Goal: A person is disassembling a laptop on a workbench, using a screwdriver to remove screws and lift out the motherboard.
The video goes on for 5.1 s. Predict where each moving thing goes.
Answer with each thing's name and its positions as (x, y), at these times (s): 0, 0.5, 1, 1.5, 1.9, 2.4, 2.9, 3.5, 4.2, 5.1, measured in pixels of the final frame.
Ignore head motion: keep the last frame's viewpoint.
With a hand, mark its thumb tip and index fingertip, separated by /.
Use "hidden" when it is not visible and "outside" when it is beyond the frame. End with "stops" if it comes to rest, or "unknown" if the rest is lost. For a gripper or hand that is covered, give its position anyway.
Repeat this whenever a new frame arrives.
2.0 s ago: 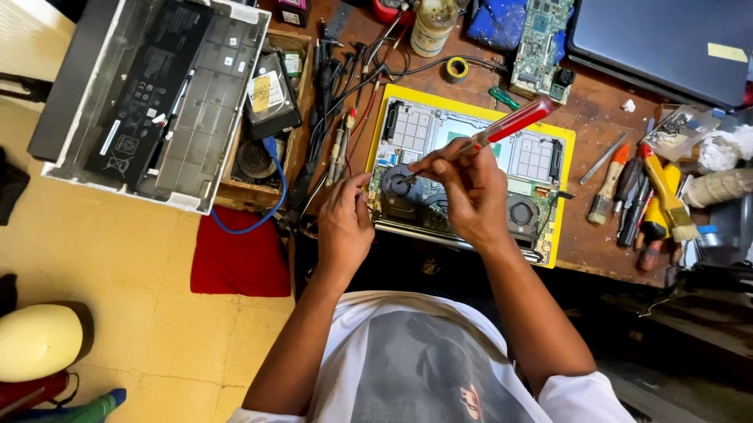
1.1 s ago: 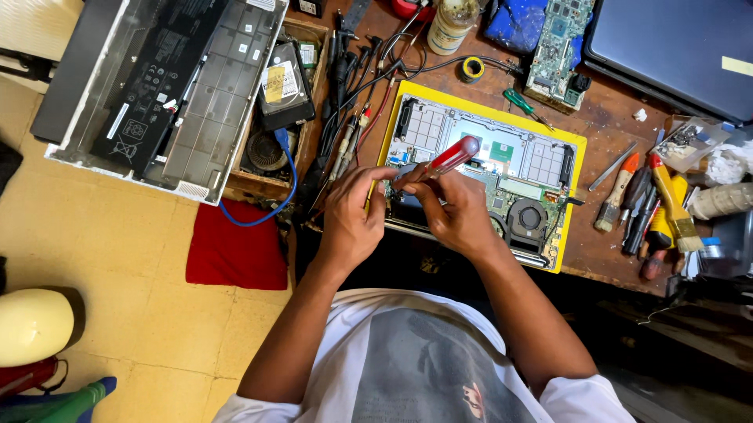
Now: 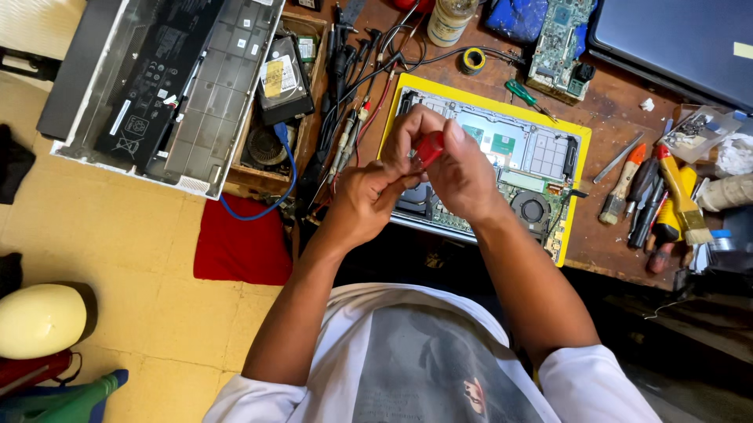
red-handled screwdriver: (424, 155) (417, 154) (414, 149) (413, 154) (415, 149) (488, 113) (534, 119) (534, 125) (538, 127) (483, 135)
left hand: (415, 176)/(406, 193) (408, 179)/(413, 184) (411, 176)/(412, 171) (410, 184)/(405, 169) (406, 194)/(390, 170) (400, 194)/(395, 185) (414, 177)/(411, 176) (418, 180)/(413, 180) (415, 177)/(411, 176) (414, 180)/(412, 159)
right hand: (454, 122)/(398, 152) (398, 169)/(403, 174) (396, 169)/(391, 164) (391, 173)/(388, 169) (396, 171)/(391, 169) (436, 148)/(433, 134) (484, 141)/(481, 132) (481, 146)/(479, 136) (483, 147)/(480, 139) (449, 146)/(444, 147)

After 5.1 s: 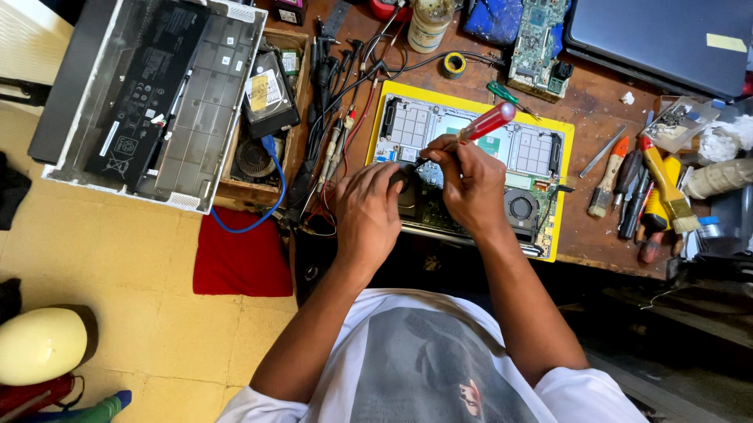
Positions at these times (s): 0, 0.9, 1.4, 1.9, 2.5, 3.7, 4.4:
red-handled screwdriver: (464, 136) (455, 108) (443, 114) (443, 121) (455, 118) (505, 103) (468, 94)
left hand: (401, 183)/(398, 164) (434, 155)/(435, 144) (424, 148)/(427, 148) (393, 141)/(414, 140) (361, 155)/(379, 138) (396, 164)/(396, 164) (368, 159)/(380, 145)
right hand: (432, 148)/(427, 150) (454, 91)/(459, 123) (422, 133)/(433, 139) (426, 141)/(425, 144) (424, 144)/(434, 153) (468, 124)/(467, 116) (431, 117)/(433, 106)

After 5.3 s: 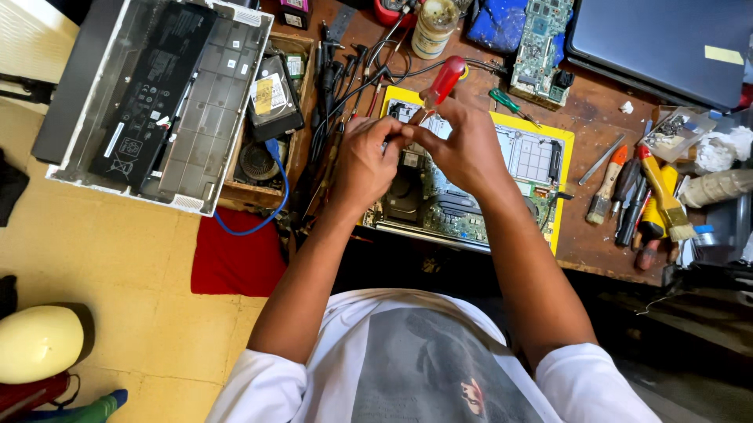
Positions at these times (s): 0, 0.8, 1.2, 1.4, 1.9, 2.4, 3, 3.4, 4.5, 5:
red-handled screwdriver: (431, 102) (424, 91) (415, 94) (425, 84) (422, 104) (417, 105) (473, 84) (474, 90) (418, 116) (390, 114)
left hand: (406, 139)/(403, 135) (414, 132)/(421, 125) (404, 131)/(407, 136) (369, 146)/(383, 129) (365, 155)/(383, 138) (364, 154)/(382, 140) (385, 156)/(387, 145) (388, 157)/(382, 146) (365, 154)/(385, 145) (385, 158)/(388, 162)
right hand: (408, 128)/(415, 121) (431, 62)/(422, 87) (401, 112)/(406, 117) (409, 115)/(399, 111) (399, 129)/(399, 122) (397, 128)/(395, 129) (431, 117)/(425, 110) (429, 118)/(428, 113) (389, 139)/(395, 151) (379, 126)/(370, 104)

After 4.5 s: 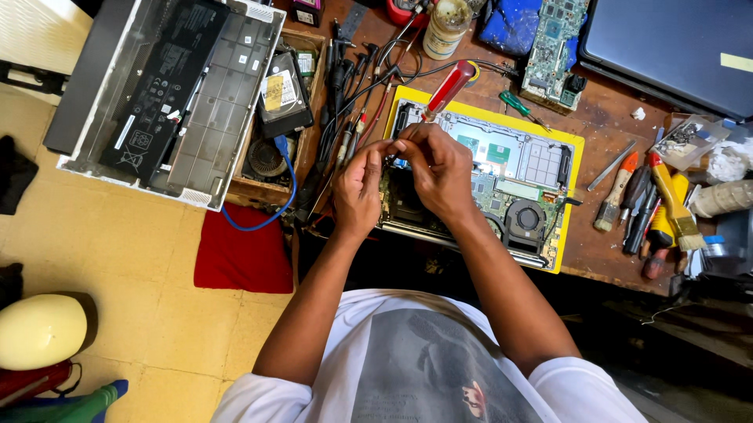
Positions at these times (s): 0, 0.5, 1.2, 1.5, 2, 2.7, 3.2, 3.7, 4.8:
red-handled screwdriver: (429, 114) (401, 111) (390, 126) (402, 122) (396, 120) (394, 127) (420, 121) (470, 105) (402, 171)
left hand: (374, 151)/(394, 143) (393, 156)/(396, 160) (388, 150)/(395, 157) (396, 154)/(401, 153) (394, 156)/(395, 158) (387, 172)/(387, 163) (393, 173)/(386, 168) (379, 173)/(388, 167) (387, 204)/(381, 183)
right hand: (398, 137)/(405, 149) (391, 123)/(382, 101) (377, 145)/(386, 136) (390, 139)/(384, 142) (378, 151)/(381, 139) (385, 150)/(387, 146) (399, 141)/(395, 142) (425, 138)/(425, 132) (381, 191)/(383, 190)

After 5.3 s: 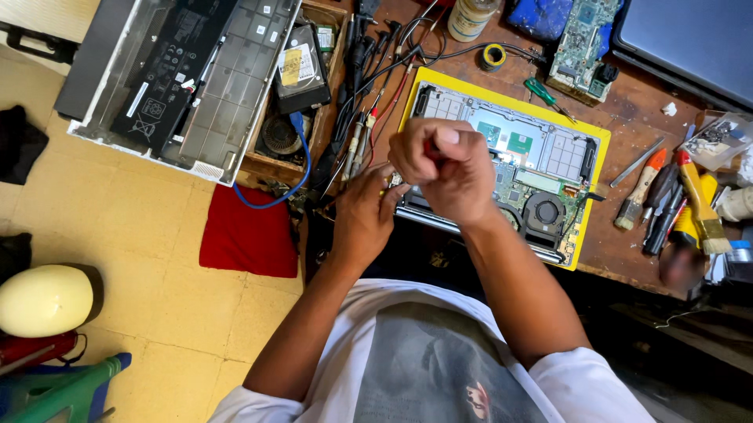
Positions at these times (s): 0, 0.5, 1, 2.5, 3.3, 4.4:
left hand: (407, 184)/(402, 166) (392, 197)/(392, 195) (393, 200)/(395, 198) (382, 162)/(386, 159) (388, 166)/(388, 165) (390, 190)/(393, 173)
right hand: (445, 133)/(427, 172) (441, 142)/(407, 144) (400, 164)/(399, 156) (412, 172)/(408, 168) (401, 172)/(400, 165) (409, 169)/(404, 163)

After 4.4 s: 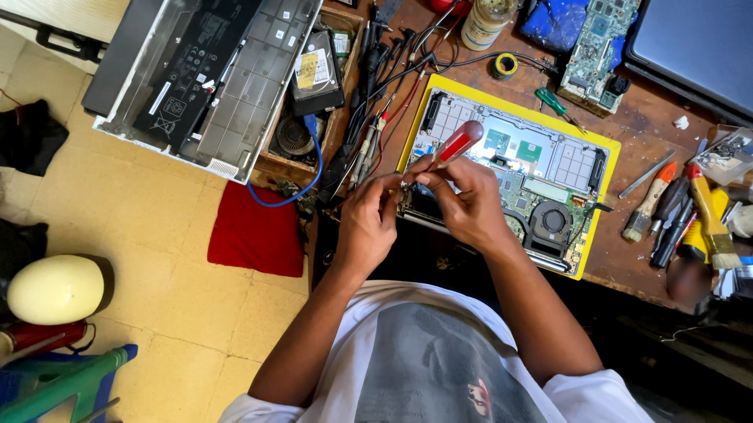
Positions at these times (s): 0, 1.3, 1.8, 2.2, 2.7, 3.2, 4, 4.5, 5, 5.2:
red-handled screwdriver: (438, 161) (455, 157) (438, 177) (423, 184) (434, 182) (457, 161) (498, 146) (438, 170) (417, 176) (417, 179)
left hand: (399, 194)/(402, 178) (393, 195)/(401, 180) (423, 198)/(426, 195) (421, 191)/(408, 201) (395, 193)/(401, 184) (401, 202)/(405, 192) (400, 195)/(414, 180) (384, 202)/(400, 187) (404, 195)/(409, 194) (411, 195)/(404, 201)
right hand: (419, 174)/(414, 168) (423, 176)/(424, 177) (438, 191)/(425, 162) (391, 195)/(391, 182) (411, 197)/(407, 189) (428, 180)/(422, 179) (451, 168)/(449, 162) (410, 186)/(410, 182) (390, 197)/(405, 168) (421, 184)/(396, 158)

